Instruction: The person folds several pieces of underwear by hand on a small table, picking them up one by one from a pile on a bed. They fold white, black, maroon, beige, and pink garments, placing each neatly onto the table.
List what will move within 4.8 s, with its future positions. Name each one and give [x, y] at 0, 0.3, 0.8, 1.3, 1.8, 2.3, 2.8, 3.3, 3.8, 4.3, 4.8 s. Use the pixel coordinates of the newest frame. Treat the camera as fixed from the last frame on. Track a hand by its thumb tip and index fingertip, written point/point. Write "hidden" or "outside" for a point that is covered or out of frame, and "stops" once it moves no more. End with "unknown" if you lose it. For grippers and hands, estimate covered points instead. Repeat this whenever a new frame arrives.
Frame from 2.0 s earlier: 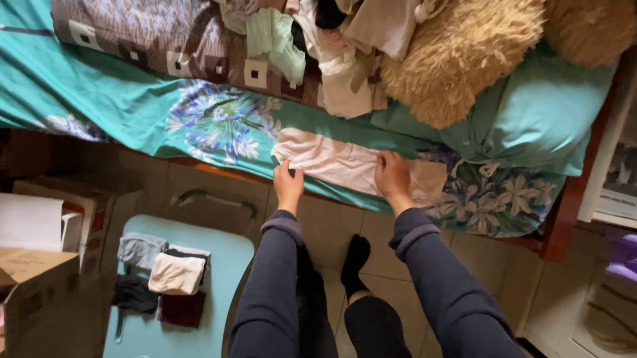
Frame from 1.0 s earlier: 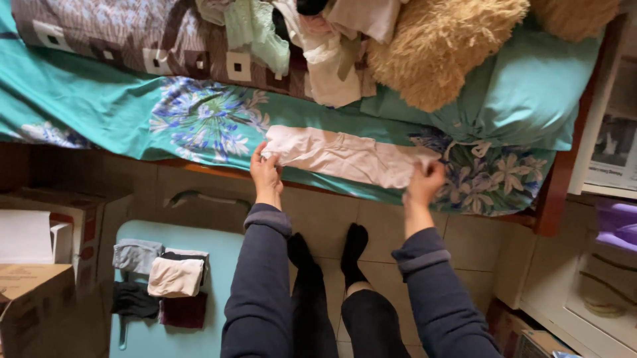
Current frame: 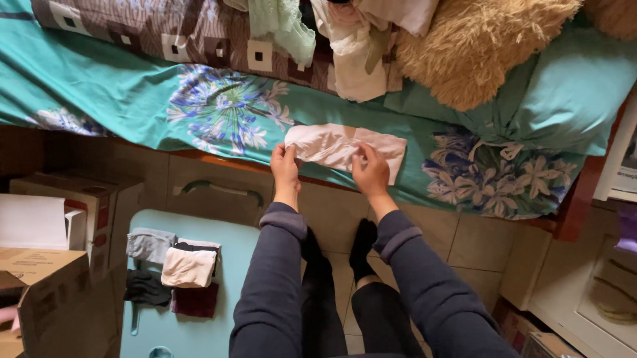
pale pinkish-white underwear: [343, 149] [350, 150] [359, 150] [362, 151] [366, 151] [341, 149] [336, 152] [345, 167] [373, 159] [353, 171] [364, 163]
left hand: [292, 143]/[292, 143] [314, 149]/[312, 140] [378, 183]/[384, 168] [360, 181]/[355, 155] [352, 166]/[344, 152] [292, 150]/[292, 145] [300, 151]/[297, 148] [309, 164]/[313, 161] [322, 176]/[327, 159] [320, 161]/[318, 166] [349, 177]/[348, 169]
right hand: [352, 157]/[355, 145] [347, 167]/[345, 154] [379, 152]/[379, 152] [381, 153]/[386, 151] [387, 155]/[390, 154] [347, 161]/[351, 151] [336, 145]/[336, 126] [322, 137]/[320, 135] [309, 140]/[305, 127] [323, 148]/[308, 136] [360, 145]/[354, 142]

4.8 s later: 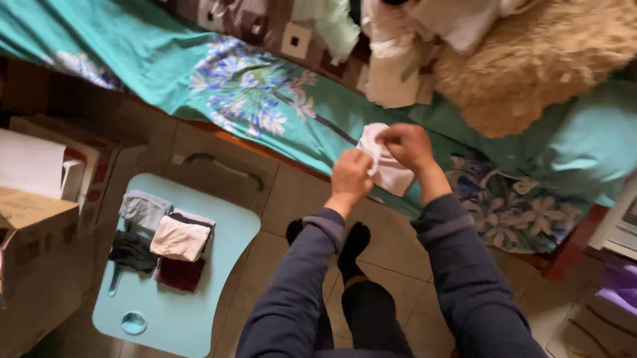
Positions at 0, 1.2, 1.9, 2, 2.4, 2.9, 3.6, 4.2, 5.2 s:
pale pinkish-white underwear: [385, 161] [388, 155] [292, 243] [282, 256] [255, 285] [258, 255] [254, 234] [229, 259] [229, 259]
left hand: [366, 172]/[367, 164] [372, 152]/[363, 140] [272, 260]/[254, 248] [263, 275]/[258, 263] [235, 302]/[242, 292] [248, 276]/[236, 275] [256, 256]/[244, 246] [260, 262]/[255, 248] [399, 131]/[385, 93]
right hand: [384, 141]/[378, 137] [407, 157]/[401, 150] [287, 239]/[283, 237] [272, 254]/[270, 252] [237, 289]/[238, 290] [253, 248]/[253, 247] [257, 236]/[244, 233] [270, 248]/[266, 239] [478, 89]/[478, 71]

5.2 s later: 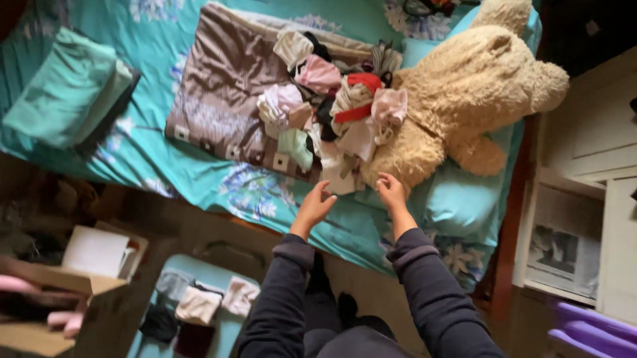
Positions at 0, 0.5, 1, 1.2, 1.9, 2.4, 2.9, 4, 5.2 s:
pink underwear with lettering: [358, 140] [360, 156] [325, 147] [339, 170] [369, 192] [383, 205] [349, 234] [376, 300] [339, 290]
left hand: [336, 196]/[330, 180] [326, 182]/[316, 163] [322, 177]/[325, 151] [316, 163]/[321, 157] [362, 184]/[371, 178] [374, 200]/[382, 191] [329, 230]/[340, 220] [390, 307]/[374, 257] [364, 270]/[374, 262]
right hand: [377, 178]/[377, 170] [359, 167]/[364, 163] [365, 163]/[348, 151] [432, 212]/[415, 193] outside outside outside/[455, 335] [369, 273]/[376, 268] [366, 271]/[367, 265]

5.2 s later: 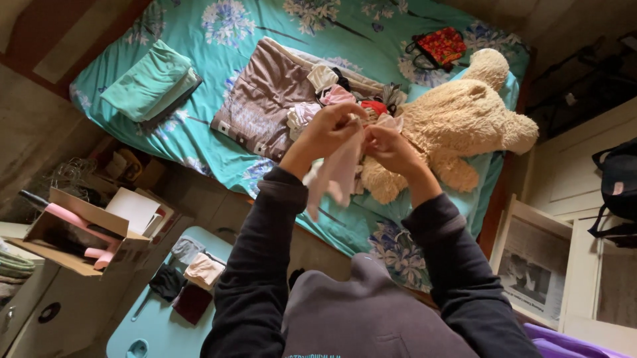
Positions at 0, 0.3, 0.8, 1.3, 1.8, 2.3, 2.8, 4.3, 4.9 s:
pink underwear with lettering: [338, 167] [342, 163] [341, 136] [354, 136] [359, 134] [355, 160] [377, 165] [469, 122] [430, 138]
left hand: [357, 124]/[364, 120] [341, 124]/[342, 123] [293, 87]/[296, 86] [282, 110]/[287, 112] [274, 104]/[280, 100] [330, 124]/[338, 122] [380, 163]/[378, 129] [406, 96]/[411, 95] [379, 136]/[381, 140]
right hand: [358, 149]/[360, 146] [370, 135]/[372, 135] [396, 141]/[399, 138] [423, 118]/[436, 117] [438, 107]/[445, 102] [403, 134]/[408, 119] [388, 154]/[385, 148] [531, 139]/[530, 127] [471, 170]/[469, 168]

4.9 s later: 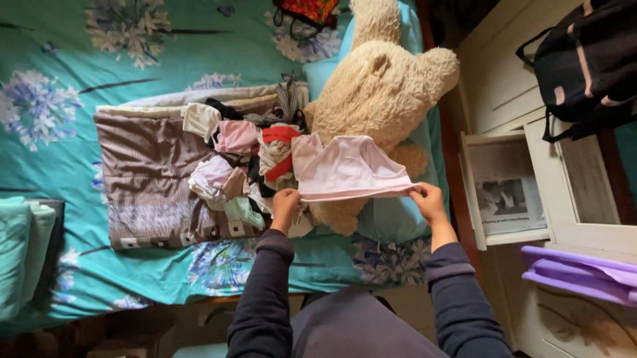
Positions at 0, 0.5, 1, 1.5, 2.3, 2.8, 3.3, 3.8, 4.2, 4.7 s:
pink underwear with lettering: [353, 171] [357, 181] [360, 180] [361, 178] [373, 178] [353, 165] [341, 200] [351, 195] stops
left hand: [299, 190]/[303, 193] [310, 168]/[309, 170] [340, 169]/[331, 147] [360, 168]/[356, 164] [358, 182]/[362, 156] [328, 189]/[334, 179] [329, 236]/[329, 222] [321, 226]/[331, 201] [334, 218]/[347, 201] [336, 202]/[337, 199]
right hand: [409, 189]/[407, 187] [412, 165]/[412, 163] [402, 170]/[411, 165] [374, 193]/[374, 197] [400, 172]/[401, 156] [384, 193]/[376, 185] [364, 225]/[371, 220] [386, 213]/[380, 190] [386, 230]/[364, 206] [369, 209]/[369, 202]

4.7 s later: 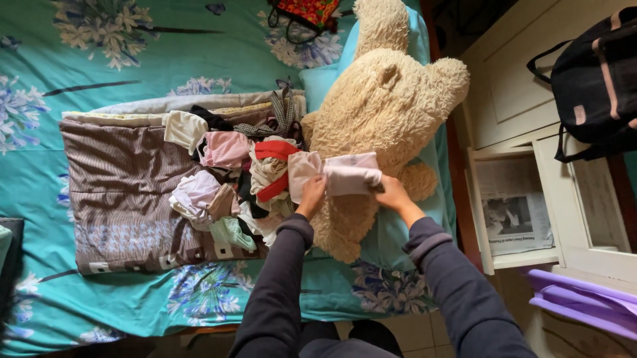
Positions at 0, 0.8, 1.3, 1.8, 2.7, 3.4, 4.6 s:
pink underwear with lettering: [351, 174] [353, 176] [327, 204] outside outside outside outside
left hand: [331, 182]/[332, 179] [341, 177]/[328, 172] [285, 201]/[287, 191] outside outside outside outside
right hand: [365, 189]/[365, 182] [367, 166]/[370, 167] [355, 190]/[343, 180] [276, 348]/[261, 330] outside outside outside/[205, 351]

